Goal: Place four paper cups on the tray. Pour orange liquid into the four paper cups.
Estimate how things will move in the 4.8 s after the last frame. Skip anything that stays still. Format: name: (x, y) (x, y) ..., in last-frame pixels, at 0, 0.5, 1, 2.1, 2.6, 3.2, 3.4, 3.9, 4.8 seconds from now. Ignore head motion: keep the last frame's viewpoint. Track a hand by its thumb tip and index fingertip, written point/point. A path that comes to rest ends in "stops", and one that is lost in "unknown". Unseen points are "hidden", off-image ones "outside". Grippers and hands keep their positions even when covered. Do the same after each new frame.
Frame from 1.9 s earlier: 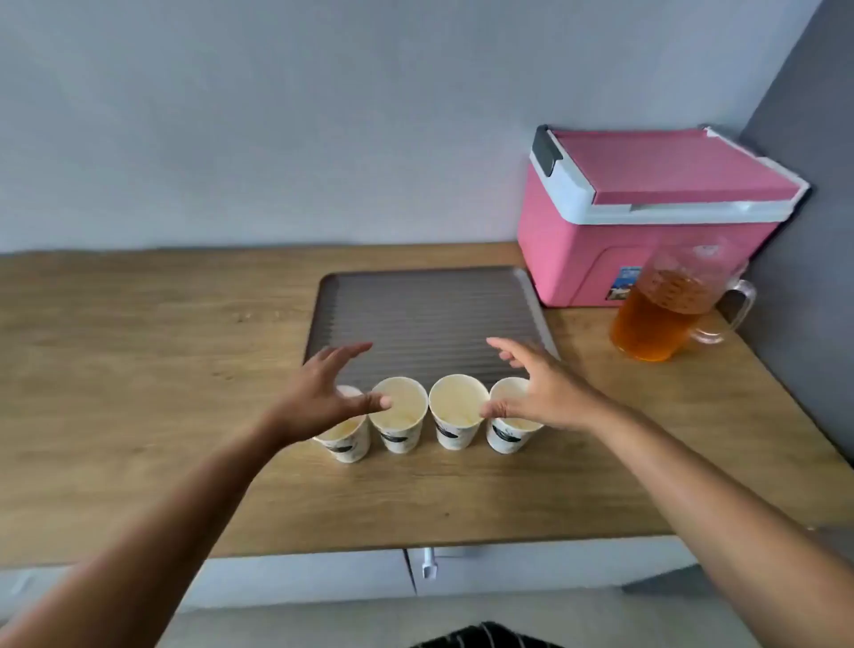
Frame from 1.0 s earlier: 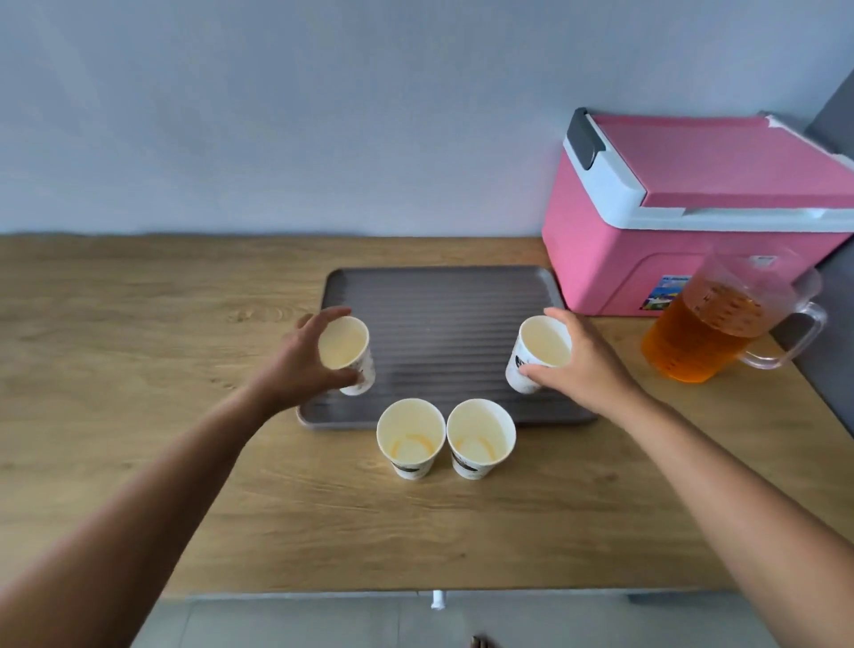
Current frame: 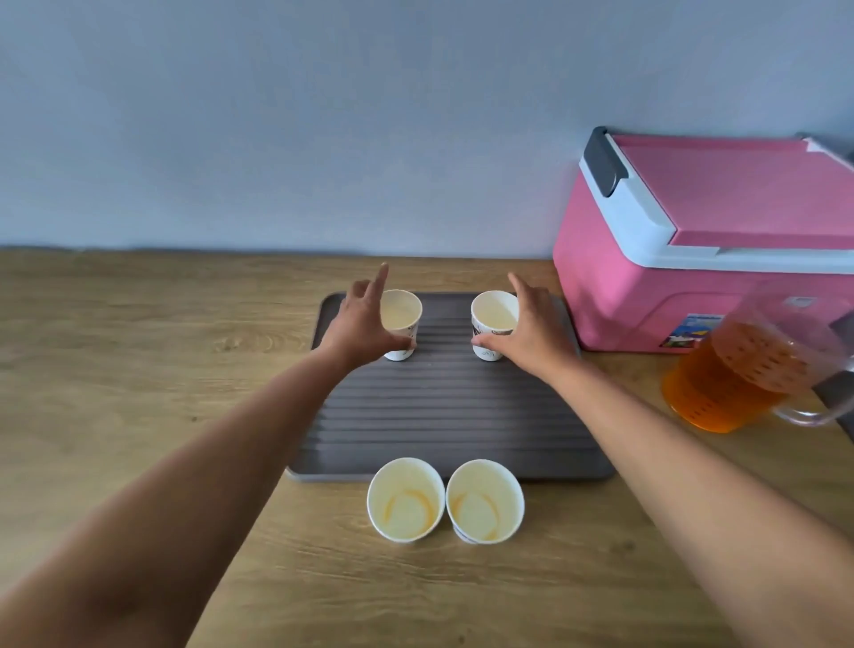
white printed paper cup: (406, 501) (406, 501) (408, 502) (400, 392) stops
white printed paper cup: (484, 502) (484, 502) (483, 503) (498, 394) stops
clear plastic measuring pitcher: (750, 366) (750, 366) (750, 366) (750, 366) (750, 366) (750, 366) (750, 366) (750, 366) (711, 401)
left hand: (414, 341)/(384, 263) (420, 508)/(404, 395) (417, 554)/(404, 461) (415, 423)/(386, 346) (486, 362)/(494, 337) (758, 327)/(727, 308) (800, 299)/(765, 302) (797, 294)/(761, 289) (712, 390)/(727, 340)
right hand: (473, 340)/(514, 276) (477, 484)/(479, 420) (467, 561)/(491, 460) (478, 424)/(517, 361) (653, 405)/(637, 416) outside outside (853, 365)/(827, 346) (809, 338)/(785, 350)

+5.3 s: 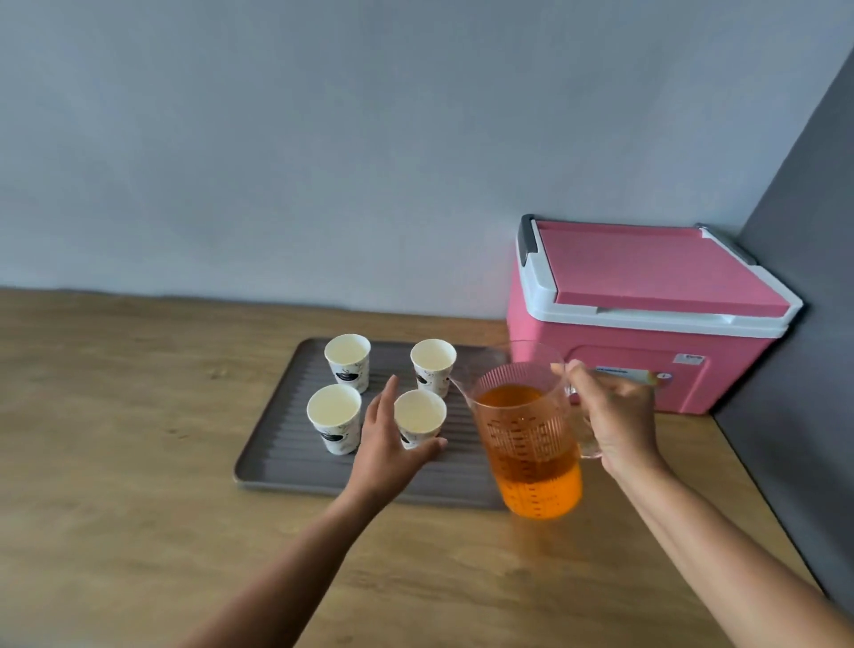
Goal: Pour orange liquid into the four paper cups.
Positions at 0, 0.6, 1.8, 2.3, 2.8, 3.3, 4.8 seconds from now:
left hand: (445, 442)/(395, 375) (446, 435)/(413, 395) (450, 437)/(422, 386) (447, 445)/(423, 394) stops
right hand: (572, 366)/(565, 383) (562, 361)/(556, 378) (532, 351)/(532, 379) (520, 359)/(523, 378) (513, 355)/(520, 377) (511, 356)/(515, 376) (508, 358)/(510, 375)

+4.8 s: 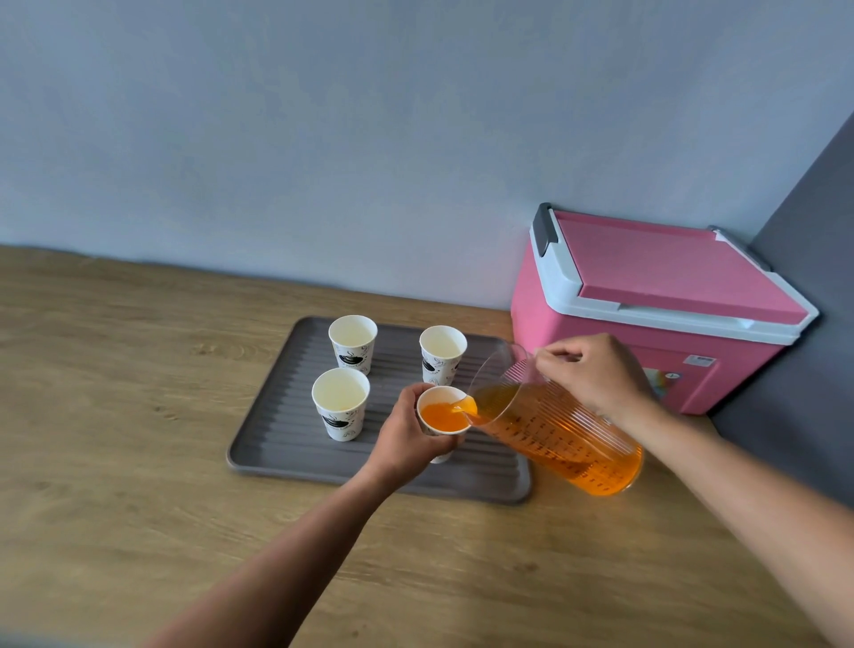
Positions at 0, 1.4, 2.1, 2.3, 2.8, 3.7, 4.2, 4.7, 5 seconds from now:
white printed paper cup: (342, 404) (342, 404) (342, 404) (342, 404) (342, 404) (369, 393) (370, 404) stops
clear plastic measuring pitcher: (555, 422) (547, 424) (540, 418) (536, 414) (500, 405) (486, 388) stops
left hand: (464, 437)/(436, 387) (463, 427)/(433, 378) (457, 432)/(419, 372) (441, 417)/(411, 356) (370, 428)/(313, 364) (388, 414)/(356, 359) (392, 426)/(360, 368) stops
right hand: (536, 351)/(534, 368) (557, 348)/(553, 364) (566, 334)/(569, 364) (556, 332)/(562, 361) (511, 316)/(520, 351) (475, 303)/(474, 317) (462, 313)/(467, 329) (457, 315)/(462, 327) (453, 313)/(458, 322)

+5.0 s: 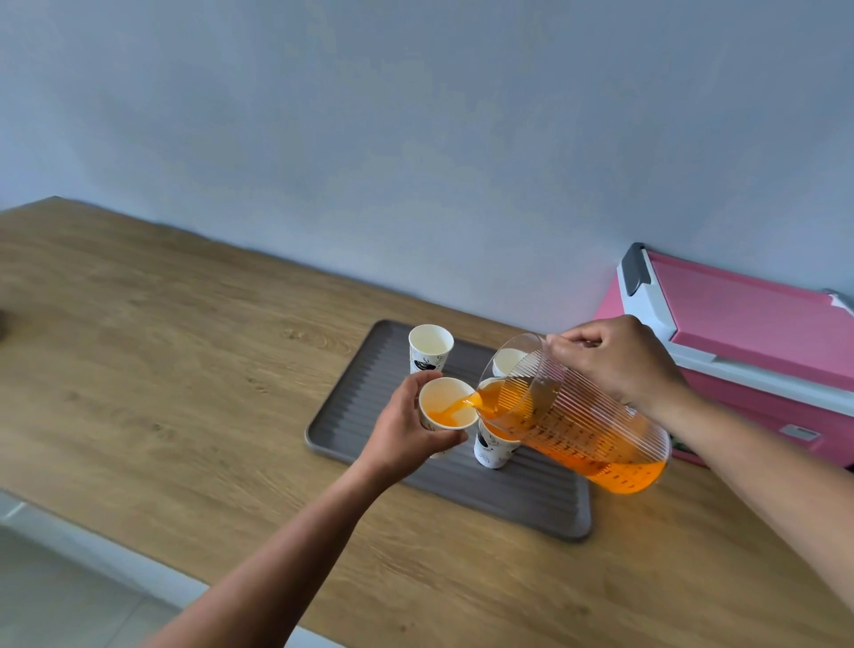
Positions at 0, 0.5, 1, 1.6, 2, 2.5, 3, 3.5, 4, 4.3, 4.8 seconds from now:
clear plastic measuring pitcher: (572, 417) (569, 415) (570, 416) (571, 417) (572, 418) (571, 421) (565, 419) (576, 408) (577, 407) (577, 405) (574, 386)
left hand: (464, 435)/(440, 375) (463, 436)/(440, 377) (464, 436)/(440, 378) (466, 438)/(442, 382) (470, 438)/(444, 383) (470, 439)/(443, 385) (464, 424)/(437, 368) (453, 418)/(431, 368) (447, 424)/(427, 377) (453, 424)/(423, 368) (436, 360)/(404, 325)
right hand: (547, 338)/(548, 348) (541, 338)/(542, 349) (539, 338)/(542, 346) (540, 341)/(543, 351) (539, 343)/(542, 350) (537, 344)/(541, 353) (558, 338)/(555, 347) (599, 323)/(594, 344) (598, 323)/(609, 359) (597, 318)/(604, 353) (593, 302)/(590, 328)

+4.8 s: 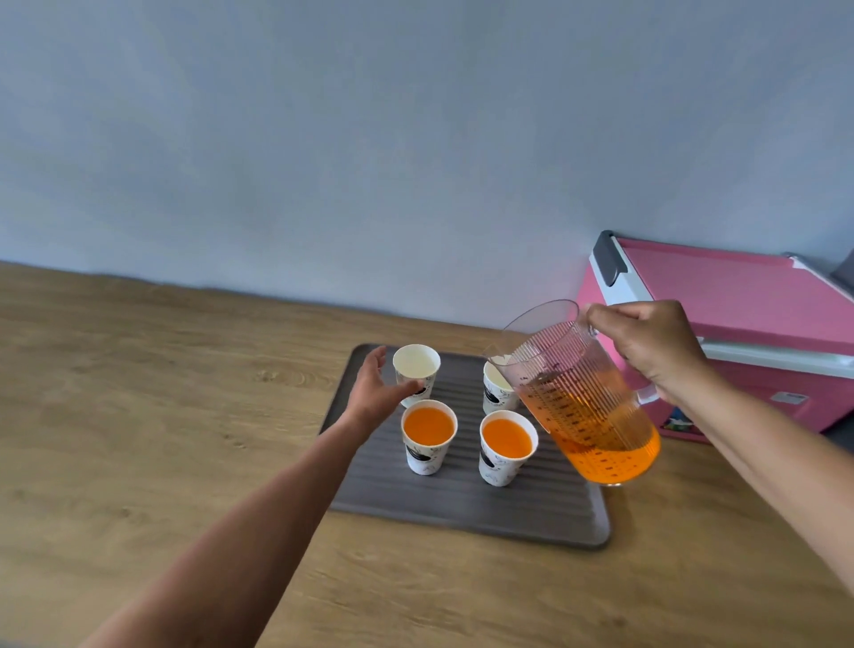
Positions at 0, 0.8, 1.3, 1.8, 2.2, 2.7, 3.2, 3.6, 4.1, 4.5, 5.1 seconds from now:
white printed paper cup: (416, 371) (432, 347) (446, 351) (448, 356) (448, 359) (447, 362) stops
clear plastic measuring pitcher: (578, 397) (564, 365) stops
left hand: (425, 384)/(386, 349) (448, 364)/(423, 323) (462, 369)/(438, 323) (466, 378)/(442, 330) (466, 381)/(442, 332) (465, 383)/(442, 339) stops
right hand: (584, 306)/(585, 334) (559, 280)/(556, 297) (537, 279)/(539, 295) (529, 282)/(534, 298) (528, 286)/(537, 303) (523, 290)/(535, 309) (519, 290)/(532, 312) (518, 288)/(528, 302) stops

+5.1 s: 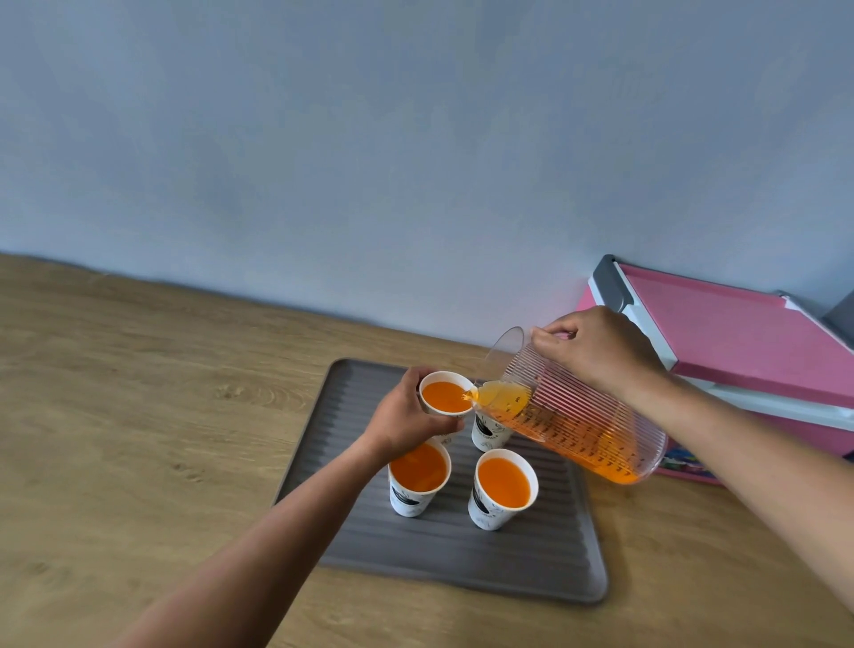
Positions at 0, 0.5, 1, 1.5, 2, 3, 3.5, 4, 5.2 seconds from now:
white printed paper cup: (446, 402) (445, 396) (431, 394) (421, 406) stops
white printed paper cup: (492, 424) (492, 424) (492, 424) (492, 424) (492, 424) (525, 399) (538, 399) (544, 402) (549, 407)
clear plastic measuring pitcher: (572, 408) (567, 411) (565, 409) (572, 421) (595, 426) (665, 448) (699, 424) (698, 409) (702, 408)
left hand: (464, 421)/(437, 369) (462, 414)/(435, 364) (448, 409)/(422, 363) (438, 427)/(413, 381) (442, 391)/(425, 333) (532, 419)/(520, 360) (554, 423)/(534, 357) (563, 424)/(542, 364) (570, 426)/(554, 371)
right hand: (531, 327)/(539, 335) (545, 328)/(547, 352) (566, 322)/(577, 361) (579, 334)/(577, 363) (605, 340)/(611, 379) (663, 353)/(668, 395) (659, 318)/(715, 357) (647, 310)/(648, 315) (639, 316)/(645, 318)

